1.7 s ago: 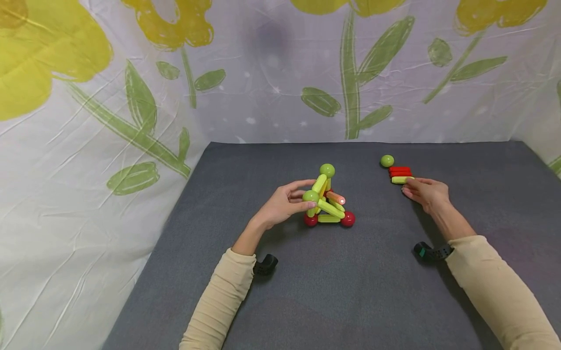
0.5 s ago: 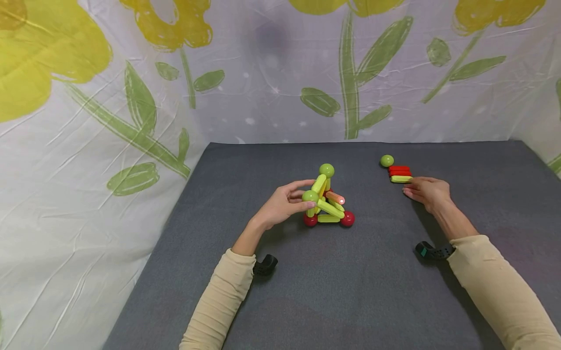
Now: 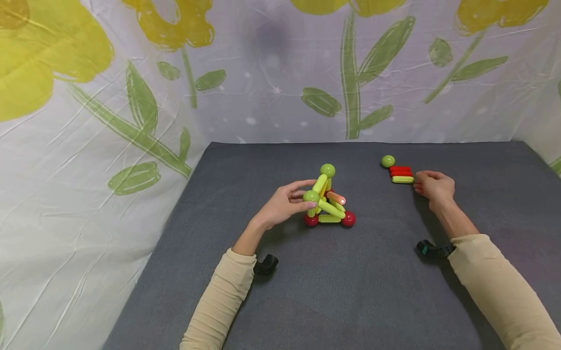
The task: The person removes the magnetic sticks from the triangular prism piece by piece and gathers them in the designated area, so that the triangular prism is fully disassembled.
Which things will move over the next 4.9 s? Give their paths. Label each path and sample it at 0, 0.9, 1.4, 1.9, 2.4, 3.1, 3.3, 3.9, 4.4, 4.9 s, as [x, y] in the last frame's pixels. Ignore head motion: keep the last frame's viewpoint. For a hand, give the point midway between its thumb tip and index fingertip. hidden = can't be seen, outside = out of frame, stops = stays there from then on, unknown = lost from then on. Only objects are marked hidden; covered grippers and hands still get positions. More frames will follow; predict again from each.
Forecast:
long pink magnetic stick: [336, 197] [336, 197] [336, 197] [336, 197] [337, 198] [344, 192] [345, 190] [348, 187] [347, 187] [355, 187]
right hand: [407, 172] [362, 179] [342, 191] [330, 195] [328, 196] [337, 187] [339, 184] [331, 185] [330, 184] [341, 182]

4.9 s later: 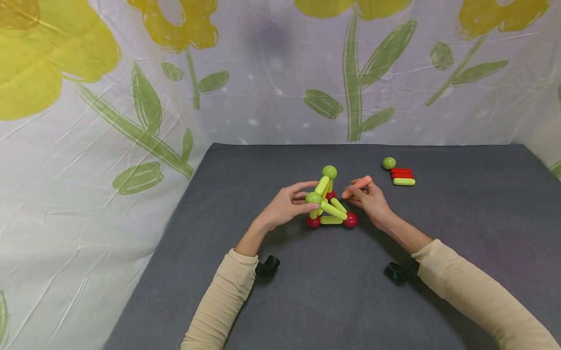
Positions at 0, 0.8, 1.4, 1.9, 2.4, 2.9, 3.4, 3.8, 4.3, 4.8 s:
long pink magnetic stick: [357, 188] [383, 189] [401, 188] stops
right hand: [343, 183] [378, 182] [402, 182] [408, 184] [403, 183] [414, 179] [389, 164] stops

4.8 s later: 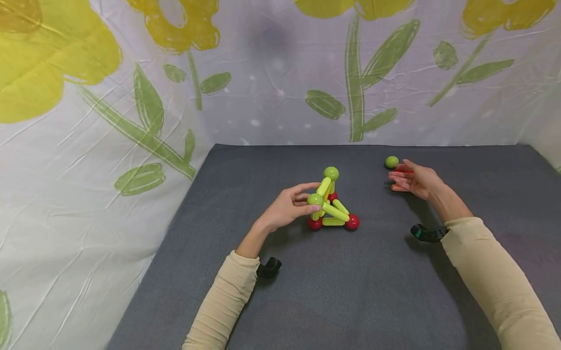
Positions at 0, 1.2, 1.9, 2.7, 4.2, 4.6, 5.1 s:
long lime-green magnetic stick: [336, 212] [336, 212] [334, 211] [336, 209] [375, 186] [387, 188] [398, 191]
right hand: [390, 162] [343, 195] [326, 214] [326, 213] [369, 176] [385, 179] [397, 183]

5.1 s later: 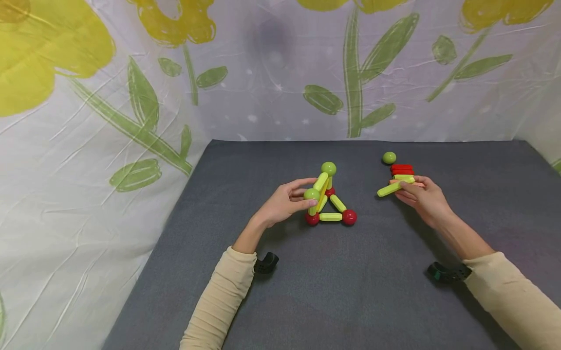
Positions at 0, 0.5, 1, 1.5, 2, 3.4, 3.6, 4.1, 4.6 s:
long lime-green magnetic stick: [395, 187] [408, 187] stops
right hand: [394, 180] [407, 180] [415, 186] [416, 188] [418, 185] [341, 164] [332, 165] [324, 168] [321, 170]

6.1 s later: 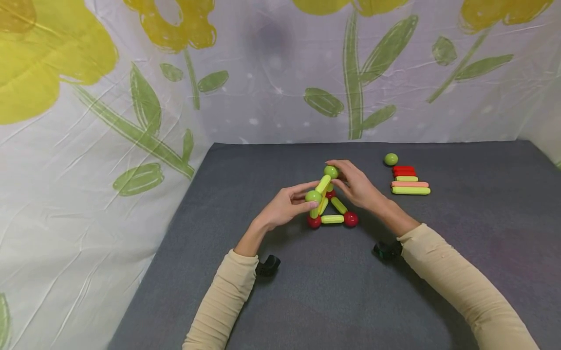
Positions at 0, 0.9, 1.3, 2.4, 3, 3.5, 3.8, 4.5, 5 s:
green magnetic ball: [330, 172] [331, 169] [340, 159] [400, 146] [408, 154] [406, 158] stops
right hand: [322, 173] [322, 170] [330, 160] [392, 143] [400, 150] [398, 152] [395, 155] [404, 150] [406, 151]

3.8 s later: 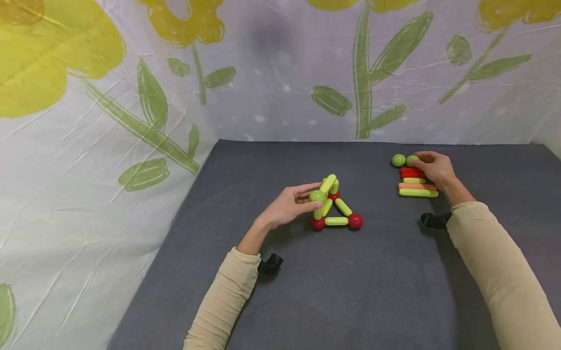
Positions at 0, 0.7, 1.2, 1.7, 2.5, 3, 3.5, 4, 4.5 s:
right hand: [403, 156] [412, 151] [415, 152] [422, 146] [385, 155] [357, 167] [337, 172] [331, 174] [325, 188]

